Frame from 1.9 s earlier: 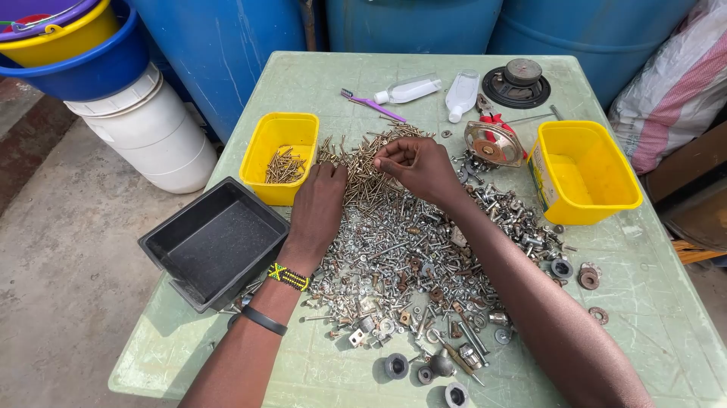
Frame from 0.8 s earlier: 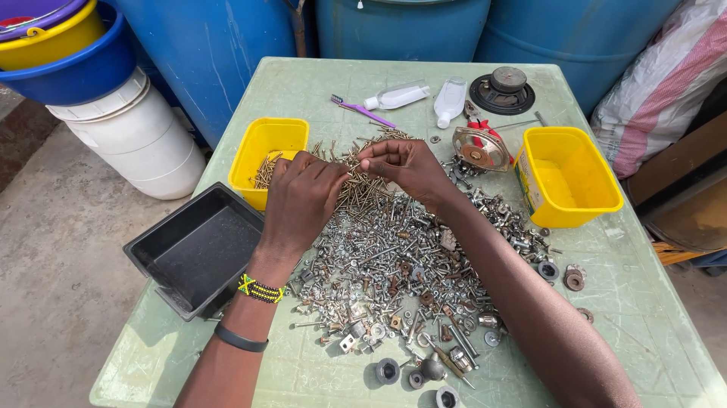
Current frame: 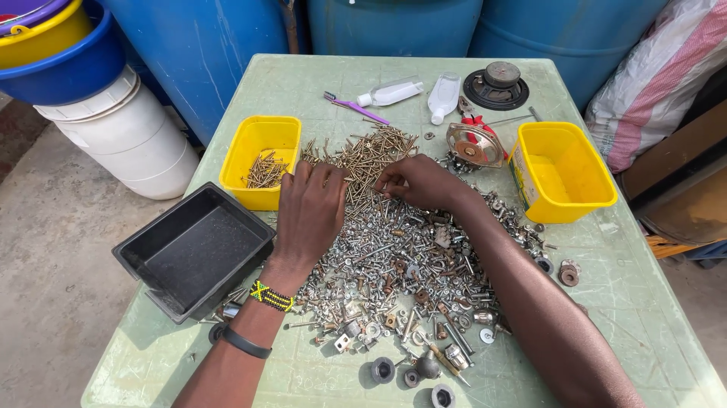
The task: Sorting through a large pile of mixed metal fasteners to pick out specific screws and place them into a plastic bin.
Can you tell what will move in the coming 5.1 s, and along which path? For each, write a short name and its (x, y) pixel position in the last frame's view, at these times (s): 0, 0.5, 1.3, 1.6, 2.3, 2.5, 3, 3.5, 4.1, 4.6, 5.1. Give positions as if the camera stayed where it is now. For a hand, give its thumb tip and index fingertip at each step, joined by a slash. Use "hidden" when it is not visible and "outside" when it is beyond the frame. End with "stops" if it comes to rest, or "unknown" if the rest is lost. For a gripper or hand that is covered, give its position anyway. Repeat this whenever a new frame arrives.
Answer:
brass screw: hidden hidden hidden hidden hidden hidden (356, 162) (284, 114) hidden hidden hidden
left hand: (341, 186)/(346, 174) (352, 179)/(355, 170) (290, 157)/(300, 132) (335, 185)/(348, 171) (278, 135)/(286, 140) (252, 140)/(258, 137) (337, 164)/(339, 169) (270, 115)/(268, 126) (334, 174)/(339, 169) (326, 146)/(320, 159) (262, 136)/(263, 129)
right hand: (385, 194)/(376, 188) (361, 177)/(355, 150) (387, 203)/(379, 201) (382, 204)/(381, 202) (367, 190)/(367, 182) (375, 198)/(372, 192) (361, 159)/(359, 152) (363, 198)/(356, 193) (360, 192)/(359, 189) (354, 164)/(353, 148) (373, 206)/(371, 207)

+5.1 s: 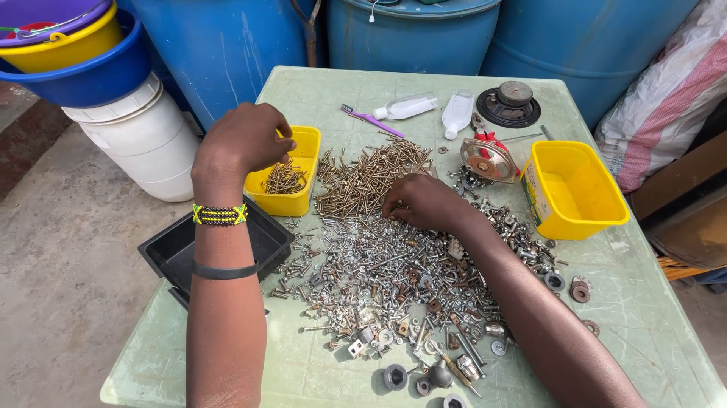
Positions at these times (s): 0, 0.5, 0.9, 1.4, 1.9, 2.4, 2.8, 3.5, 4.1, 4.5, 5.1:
brass screw: hidden (377, 166) (290, 128) hidden hidden hidden hidden hidden hidden hidden hidden
left hand: (288, 146)/(288, 139) (369, 162)/(370, 170) (289, 128)/(288, 126) (353, 187)/(365, 173) (299, 131)/(294, 138) (352, 174)/(357, 169) (356, 196)/(366, 182) (357, 198)/(363, 188) (285, 108)/(265, 105) (349, 167)/(347, 159) (374, 158)/(373, 166)
right hand: (389, 217)/(388, 217) (381, 170)/(379, 160) (371, 232)/(374, 229) (373, 204)/(376, 198) (386, 200)/(374, 189) (377, 200)/(374, 196) (385, 211)/(384, 207) (384, 199)/(379, 196) (391, 216)/(385, 209) (382, 206)/(384, 204) (392, 140)/(394, 136)

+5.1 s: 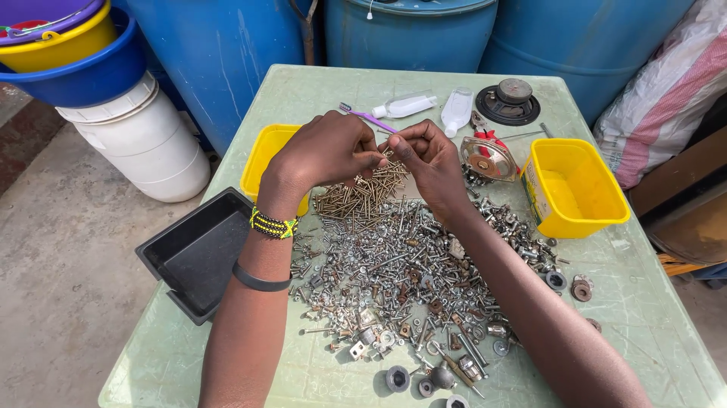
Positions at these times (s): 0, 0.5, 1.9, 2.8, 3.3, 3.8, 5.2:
left hand: (372, 159)/(372, 167) (292, 152)/(284, 157) (310, 133)/(308, 129) (344, 155)/(347, 156) (314, 158)/(306, 145) (360, 192)/(358, 176) (361, 157)/(359, 163)
right hand: (390, 140)/(392, 136) (367, 203)/(363, 189) (370, 194)/(362, 185) (380, 174)/(378, 166) (374, 206)/(369, 190) (377, 192)/(375, 188) (368, 177)/(364, 167)

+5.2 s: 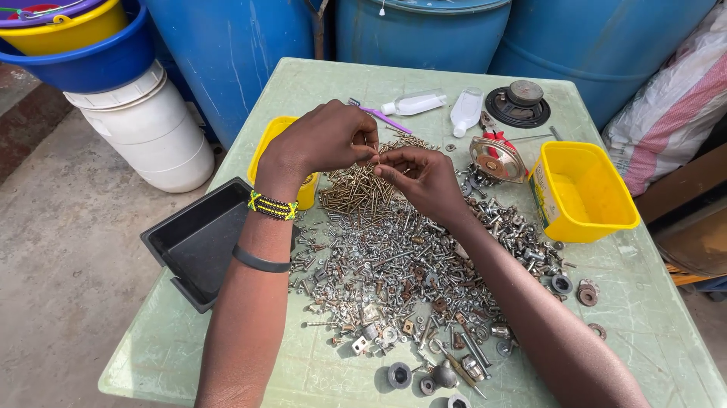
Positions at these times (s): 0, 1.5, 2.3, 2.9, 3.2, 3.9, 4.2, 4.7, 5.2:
brass screw: hidden hidden hidden (365, 161) (343, 154) hidden hidden hidden hidden
brass screw: hidden hidden hidden hidden hidden hidden (365, 167) (289, 124) hidden
left hand: (371, 151)/(369, 157) (346, 156)/(353, 165) (331, 167)/(342, 155) (359, 171)/(359, 166) (335, 153)/(337, 150) (317, 161)/(332, 144) (357, 162)/(375, 144) (271, 108)/(283, 115) (314, 166)/(333, 149)
right hand: (377, 171)/(374, 161) (376, 168)/(376, 162) (355, 204)/(356, 197) (372, 160)/(369, 154) (360, 178)/(359, 167) (357, 220)/(345, 210) (371, 176)/(383, 140) (342, 206)/(341, 204) (333, 216)/(339, 219)

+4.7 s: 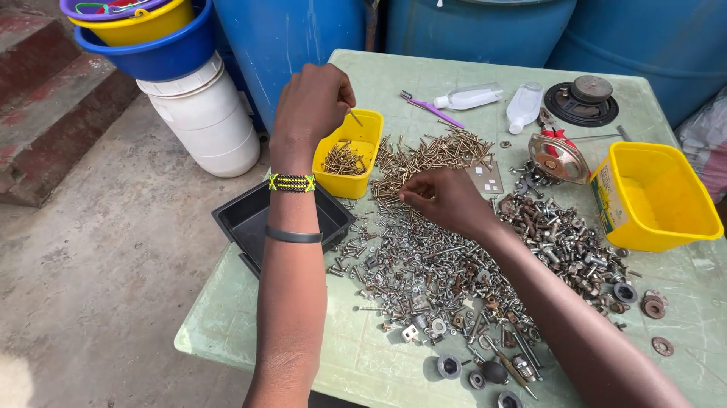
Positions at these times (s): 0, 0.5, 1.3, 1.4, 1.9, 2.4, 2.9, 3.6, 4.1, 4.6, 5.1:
left hand: (340, 101)/(351, 108) (378, 158)/(396, 142) (361, 128)/(368, 120) (366, 127)/(372, 115) (406, 157)/(415, 142) (403, 126)/(402, 132) (392, 145)/(398, 132) (408, 127)/(406, 137) (378, 138)/(375, 132) (427, 123)/(428, 131) (352, 115)/(357, 107)
right hand: (401, 198)/(399, 196) (388, 208)/(393, 211) (415, 211)/(417, 213) (412, 217)/(417, 215) (421, 214)/(412, 195) (441, 187)/(436, 159) (443, 209)/(443, 207) (433, 181)/(434, 177) (426, 199)/(423, 200) (451, 136)/(457, 121) (431, 198)/(423, 197)

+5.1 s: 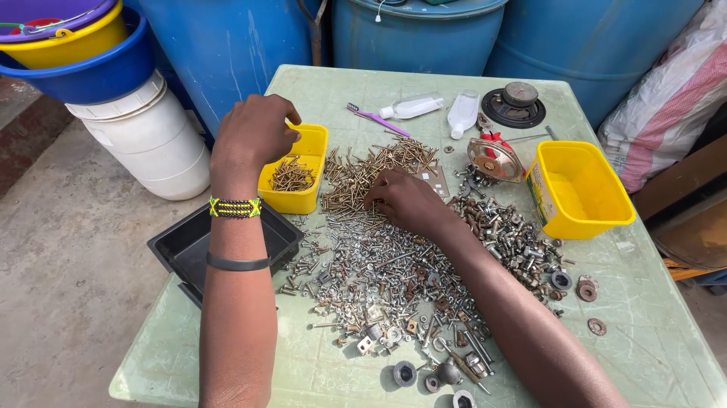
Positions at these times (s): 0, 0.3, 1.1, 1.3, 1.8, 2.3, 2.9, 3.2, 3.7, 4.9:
brass screw: hidden hidden hidden hidden (385, 134) (322, 123) hidden hidden hidden hidden
brass screw: hidden hidden hidden hidden hidden hidden hidden (387, 158) (333, 129) hidden
left hand: (290, 130)/(296, 121) (345, 149)/(355, 143) (292, 166)/(297, 148) (330, 167)/(335, 151) (369, 138)/(376, 133) (311, 120)/(313, 126) (334, 159)/(338, 148) (383, 160)/(382, 159) (309, 128)/(310, 139) (376, 142)/(383, 145)
right hand: (379, 206)/(372, 206) (374, 177)/(371, 172) (395, 197)/(387, 179) (393, 192)/(389, 183) (400, 141)/(402, 123) (388, 175)/(383, 149) (391, 190)/(383, 176) (391, 154)/(397, 142) (407, 177)/(401, 168) (394, 159)/(393, 153)

